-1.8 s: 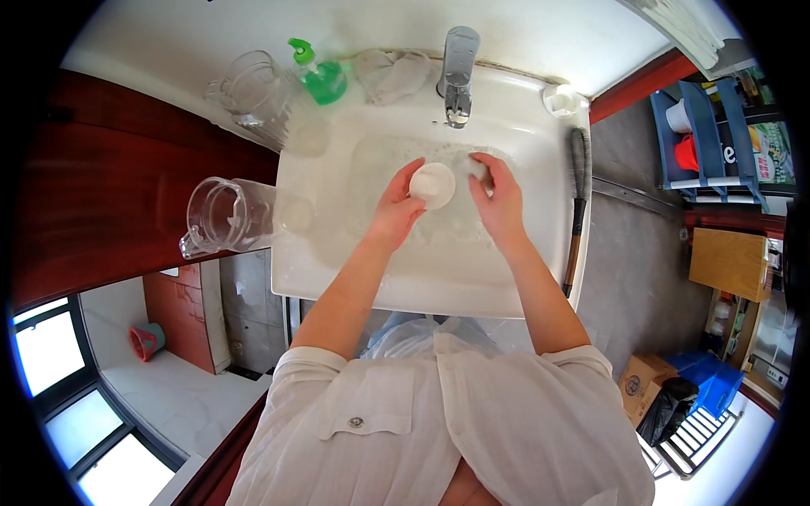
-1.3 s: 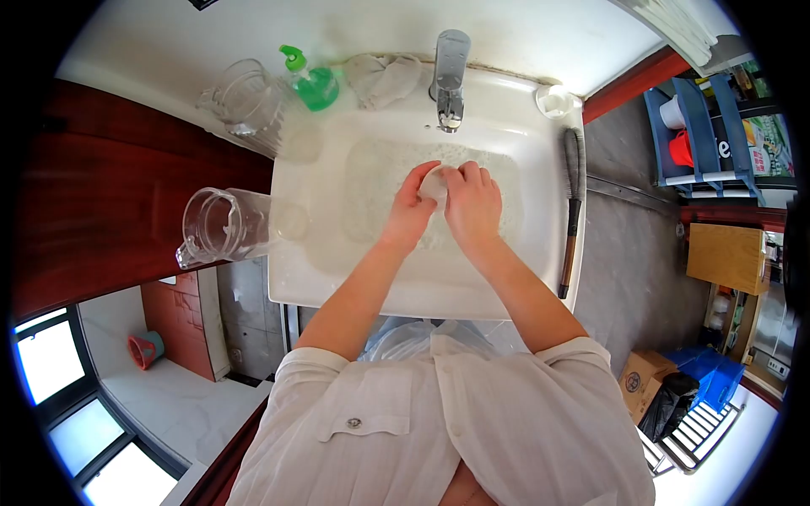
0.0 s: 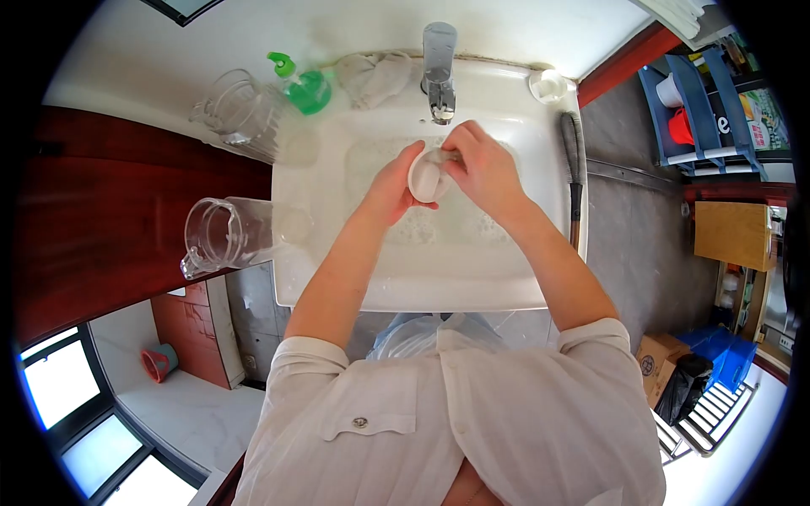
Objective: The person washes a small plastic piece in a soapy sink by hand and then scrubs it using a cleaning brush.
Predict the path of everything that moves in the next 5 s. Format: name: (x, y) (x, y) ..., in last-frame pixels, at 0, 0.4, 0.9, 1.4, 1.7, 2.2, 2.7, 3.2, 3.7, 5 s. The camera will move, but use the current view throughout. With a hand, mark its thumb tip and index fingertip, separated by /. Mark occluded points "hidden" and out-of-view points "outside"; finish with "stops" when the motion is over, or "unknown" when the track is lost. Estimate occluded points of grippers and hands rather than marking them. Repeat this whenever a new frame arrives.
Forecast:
round white plastic lid: (427, 177) (425, 172) (402, 183) (423, 185) (416, 187) (423, 187) (423, 190) (410, 190) (420, 178) (410, 187)
small gray scrubbing cloth: (444, 156) (440, 177) (440, 169) (440, 163) (414, 182) (435, 172) (435, 165) (457, 177) hidden (417, 186)
left hand: (417, 141)/(439, 156) (406, 147)/(425, 147) (380, 166)/(403, 159) (405, 171)/(419, 168) (416, 173)/(428, 174) (409, 170)/(420, 170) (417, 174)/(426, 180) (389, 172)/(402, 168) (401, 167)/(415, 164) (398, 166)/(413, 165)
right hand: (451, 157)/(456, 150) (441, 172)/(452, 184) (470, 192)/(472, 183) (436, 167)/(446, 156) (424, 175)/(429, 163) (438, 177)/(437, 167) (430, 173)/(434, 163) (453, 185)/(457, 175) (421, 195)/(419, 183) (424, 197)/(425, 180)

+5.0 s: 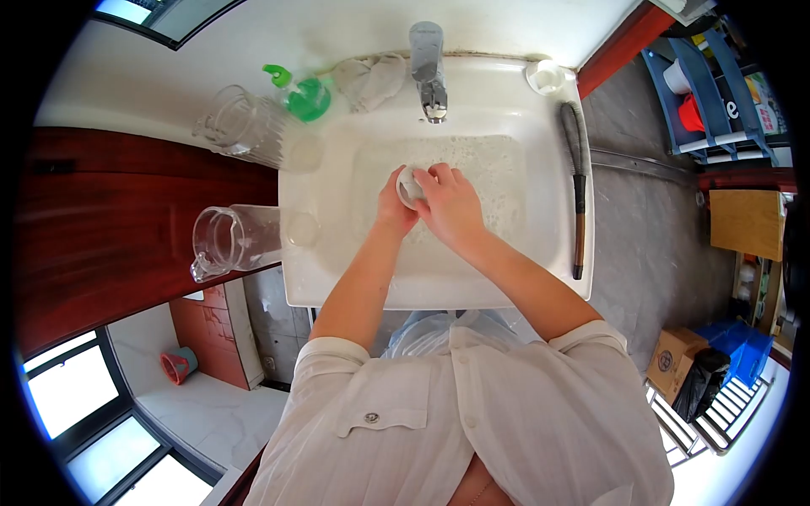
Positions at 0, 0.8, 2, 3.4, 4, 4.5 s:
round white plastic lid: (411, 186) (423, 203) (409, 192) (428, 171) (431, 170) (440, 178)
small gray scrubbing cloth: (414, 185) (434, 184) hidden (447, 175) (456, 168) (461, 157)
left hand: (398, 166)/(413, 164) (410, 181)/(420, 186) (396, 180)/(412, 177) (434, 179)/(425, 168) (421, 165)/(433, 160) (452, 192)/(427, 156)
right hand: (422, 196)/(422, 179) (435, 183)/(441, 178) (420, 200)/(420, 188) (450, 179)/(447, 166) (458, 170)/(452, 156) (459, 159)/(458, 149)

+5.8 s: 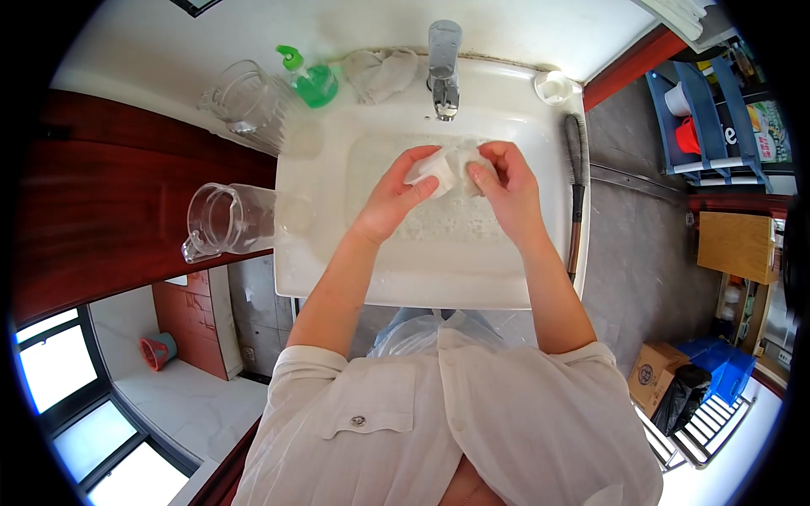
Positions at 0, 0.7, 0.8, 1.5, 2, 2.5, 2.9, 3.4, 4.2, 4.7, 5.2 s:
round white plastic lid: (432, 173) (433, 169) (435, 167) (426, 175) (401, 173) (411, 170) (420, 166) (427, 173) (428, 167) stops
small gray scrubbing cloth: (475, 171) (464, 194) (465, 193) (459, 181) (466, 184) (434, 181) (445, 177) (455, 176) (456, 163) (455, 162) (466, 164)
left hand: (436, 180)/(436, 153) (445, 187)/(444, 154) (449, 188)/(440, 148) (443, 191)/(422, 151) (410, 189)/(383, 147) (413, 178)/(397, 151) (427, 184)/(405, 140) (437, 197)/(419, 147) (445, 190)/(415, 148) (442, 191)/(417, 149) (430, 190)/(409, 144)
right hand: (473, 168)/(479, 151) (466, 183)/(471, 180) (463, 181)/(469, 178) (459, 173)/(466, 168) (460, 187)/(467, 182) (434, 184)/(438, 173) (438, 181)/(443, 166) (449, 167)/(456, 156) (453, 160)/(456, 150) (455, 154)/(461, 147) (464, 159)/(463, 156)

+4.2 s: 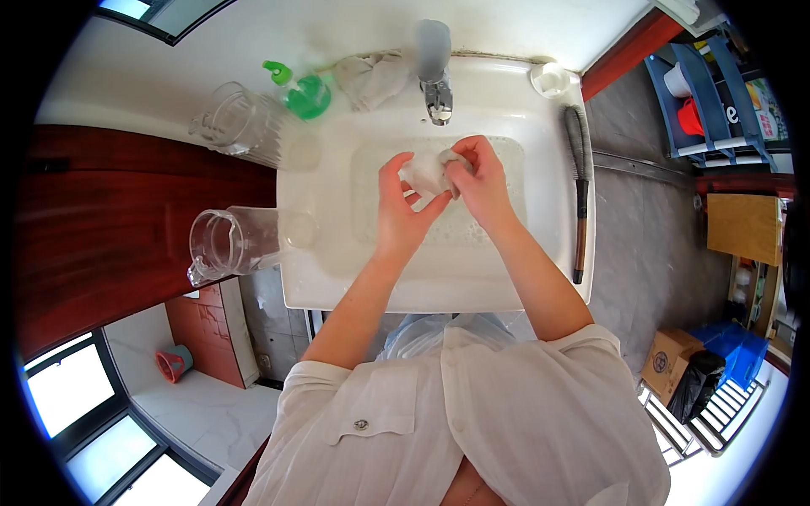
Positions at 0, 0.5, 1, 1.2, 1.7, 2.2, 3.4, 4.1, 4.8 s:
round white plastic lid: (425, 175) (424, 176) (419, 173) (430, 176) (438, 179) (433, 180) (420, 182) (417, 182) (423, 200)
small gray scrubbing cloth: (453, 168) (452, 167) (465, 167) (453, 167) (451, 164) (450, 163) (444, 164) (443, 159) (430, 178)
left hand: (444, 197)/(410, 156) (441, 198)/(412, 157) (429, 198)/(404, 153) (440, 200)/(419, 157) (433, 202)/(424, 164) (436, 201)/(422, 161) (434, 201)/(408, 165) (426, 202)/(406, 164) (403, 173)/(425, 193)
right hand: (450, 166)/(453, 155) (452, 159)/(457, 150) (462, 162)/(462, 158) (446, 163)/(447, 155) (450, 162)/(453, 161) (452, 163)/(453, 160) (443, 156)/(444, 152) (443, 154)/(448, 146) (424, 183)/(429, 168)

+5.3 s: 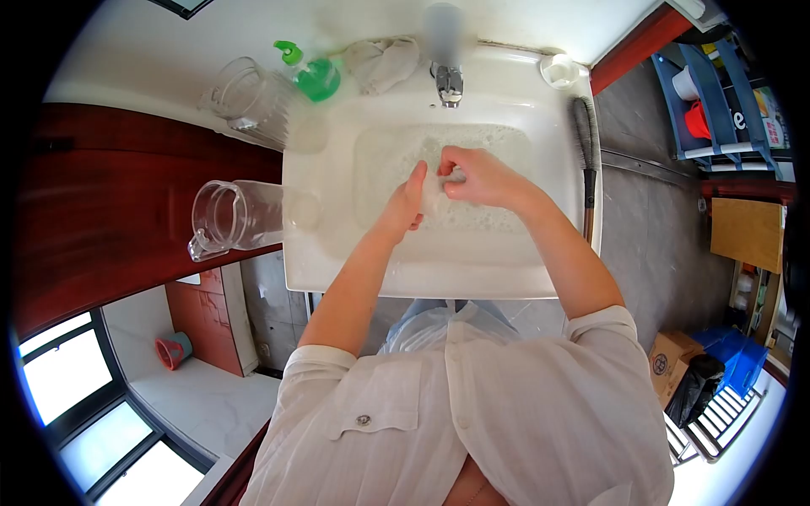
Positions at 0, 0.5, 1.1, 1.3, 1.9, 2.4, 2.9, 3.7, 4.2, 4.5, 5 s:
round white plastic lid: (430, 191) (423, 180) (426, 173) (415, 159) (404, 170) (412, 166) (376, 204) (303, 264) stops
notched white plastic lid: (559, 71) (559, 71) (559, 71) (559, 71) (559, 71) (559, 71) (559, 71) (561, 71) (474, 150) (458, 160) (432, 177)
small gray scrubbing cloth: (452, 176) (463, 161) (448, 174) (436, 168) (459, 156) (473, 189) (473, 170) hidden hidden hidden (449, 199)
left hand: (420, 163)/(437, 191) (396, 152)/(431, 171) (406, 155)/(423, 148) (394, 140)/(415, 146) (378, 153)/(415, 150) (425, 169)/(402, 141) (398, 217)/(360, 184) (324, 284)/(299, 272) (403, 228)/(399, 216) (427, 194)/(414, 185) (416, 156)/(435, 160)
right hand: (451, 188)/(453, 178) (458, 165)/(459, 158) (448, 182)/(444, 180) (434, 175)/(434, 171) (458, 157)/(457, 153) (473, 193)/(473, 191) (472, 174)/(474, 168) (557, 78)/(567, 73) (484, 163)/(482, 151) (454, 189)/(450, 181) (439, 184)/(438, 175)

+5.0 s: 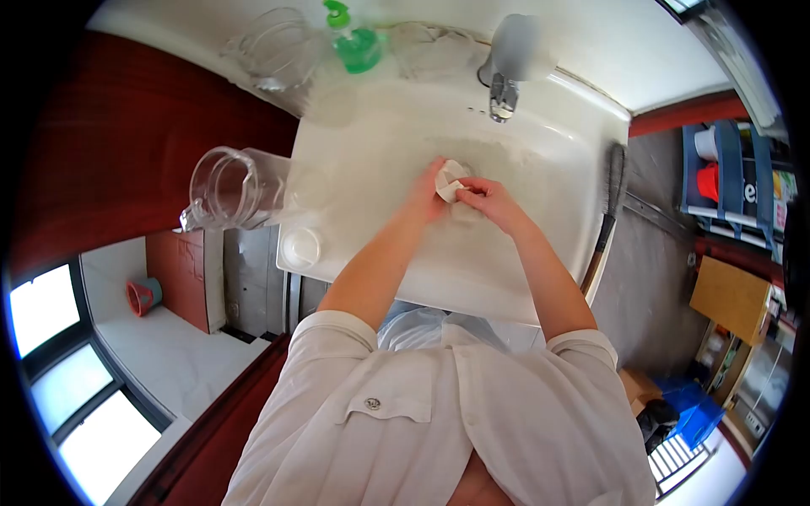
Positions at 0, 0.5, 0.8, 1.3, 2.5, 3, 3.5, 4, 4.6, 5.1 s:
notched white plastic lid: (452, 181) (446, 181) (448, 180) (448, 192) (455, 205) (455, 188) (447, 221) (437, 201) (452, 182) (430, 179)
small gray scrubbing cloth: (466, 209) (495, 184) (496, 181) (460, 190) (470, 200) (460, 191) (457, 223) (451, 203) (457, 192) hidden
left hand: (441, 157)/(458, 164) (432, 149)/(458, 147) (435, 152)/(462, 149) (445, 163)/(469, 170) (462, 180)/(480, 196) (448, 161)/(467, 166) (465, 194)/(476, 217) (446, 178)/(462, 189) (442, 162)/(463, 157) (408, 149)/(441, 150)
right hand: (460, 192)/(459, 181) (485, 193)/(494, 184) (489, 180)/(495, 164) (476, 214)/(469, 199) (489, 221)/(467, 208) (461, 227)/(451, 210) (480, 227)/(455, 222) (471, 226)/(447, 211) (482, 198)/(483, 215) (473, 193)/(476, 177)

